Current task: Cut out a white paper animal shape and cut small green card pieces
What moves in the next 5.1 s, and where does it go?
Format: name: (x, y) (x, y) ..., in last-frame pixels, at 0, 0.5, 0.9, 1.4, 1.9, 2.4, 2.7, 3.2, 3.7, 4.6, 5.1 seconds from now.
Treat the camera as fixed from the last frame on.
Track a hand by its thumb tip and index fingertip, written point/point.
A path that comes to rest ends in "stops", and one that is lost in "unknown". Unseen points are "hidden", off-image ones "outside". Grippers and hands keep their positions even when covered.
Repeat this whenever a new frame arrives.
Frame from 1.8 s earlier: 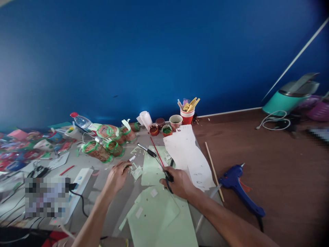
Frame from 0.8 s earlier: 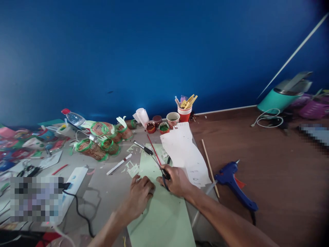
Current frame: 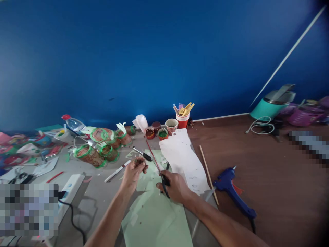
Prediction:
small pale green card piece: hidden (150, 161) (149, 162) (152, 164) (150, 161) (150, 160) (149, 160) (144, 159) (146, 161) stops
left hand: (146, 163)/(145, 162) (150, 160)/(148, 159) (150, 160)/(148, 160) (149, 165)/(153, 165) (150, 163)/(149, 160) (149, 160)/(147, 160) (148, 160)/(147, 159) (143, 158)/(141, 158) stops

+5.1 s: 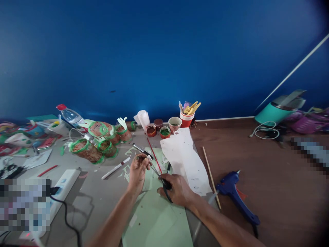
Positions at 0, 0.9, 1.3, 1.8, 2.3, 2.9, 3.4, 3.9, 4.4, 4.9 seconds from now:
small pale green card piece: (149, 160) (155, 163) stops
left hand: (149, 159)/(146, 157) (153, 162)/(150, 160) (156, 163)/(152, 162) (159, 164)/(156, 163) (157, 163)/(156, 166) (155, 162)/(154, 166) (154, 161)/(154, 165) (153, 160)/(153, 165) (155, 160)/(154, 167) (155, 161)/(154, 169)
right hand: (159, 190)/(159, 179) (160, 185)/(159, 180) (160, 183)/(160, 178) (161, 182)/(160, 179) (161, 182)/(160, 179) (160, 182)/(161, 182) (159, 184)/(161, 183) stops

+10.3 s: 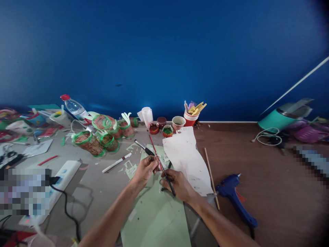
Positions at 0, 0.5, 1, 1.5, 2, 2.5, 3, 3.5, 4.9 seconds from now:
left hand: (159, 160)/(157, 165) (158, 161)/(157, 164) (152, 156)/(151, 158) (127, 170)/(128, 170) (127, 170)/(129, 172) (127, 167)/(131, 166) (149, 167)/(153, 166) (150, 168)/(154, 167) (155, 163)/(159, 159)
right hand: (160, 181)/(162, 180) (159, 180)/(163, 179) (161, 178)/(163, 177) (162, 178)/(163, 177) (161, 179)/(163, 178) (161, 178)/(163, 177) (163, 175)/(164, 174) stops

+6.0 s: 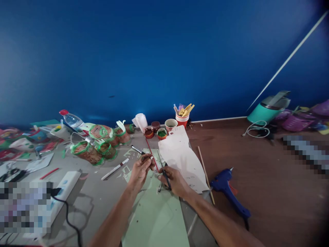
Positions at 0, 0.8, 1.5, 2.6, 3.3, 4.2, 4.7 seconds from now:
left hand: (153, 159)/(152, 156) (154, 163)/(154, 165) (157, 164)/(156, 170) (157, 164)/(155, 170) (155, 163)/(153, 169) (154, 162)/(153, 167) (152, 162)/(151, 164)
right hand: (157, 177)/(159, 175) (157, 182)/(157, 178) (157, 182)/(159, 180) (157, 181)/(159, 181) (156, 181)/(159, 181) (156, 181)/(159, 182) (156, 180)/(159, 178)

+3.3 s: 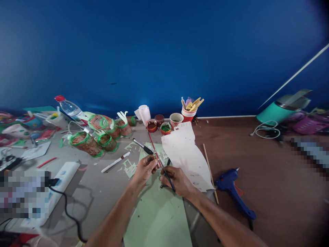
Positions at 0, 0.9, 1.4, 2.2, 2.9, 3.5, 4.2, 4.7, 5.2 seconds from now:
left hand: (159, 159)/(156, 165) (158, 158)/(156, 162) (156, 157)/(154, 159) (157, 158)/(154, 156) (158, 160)/(153, 156) (160, 161)/(155, 157) stops

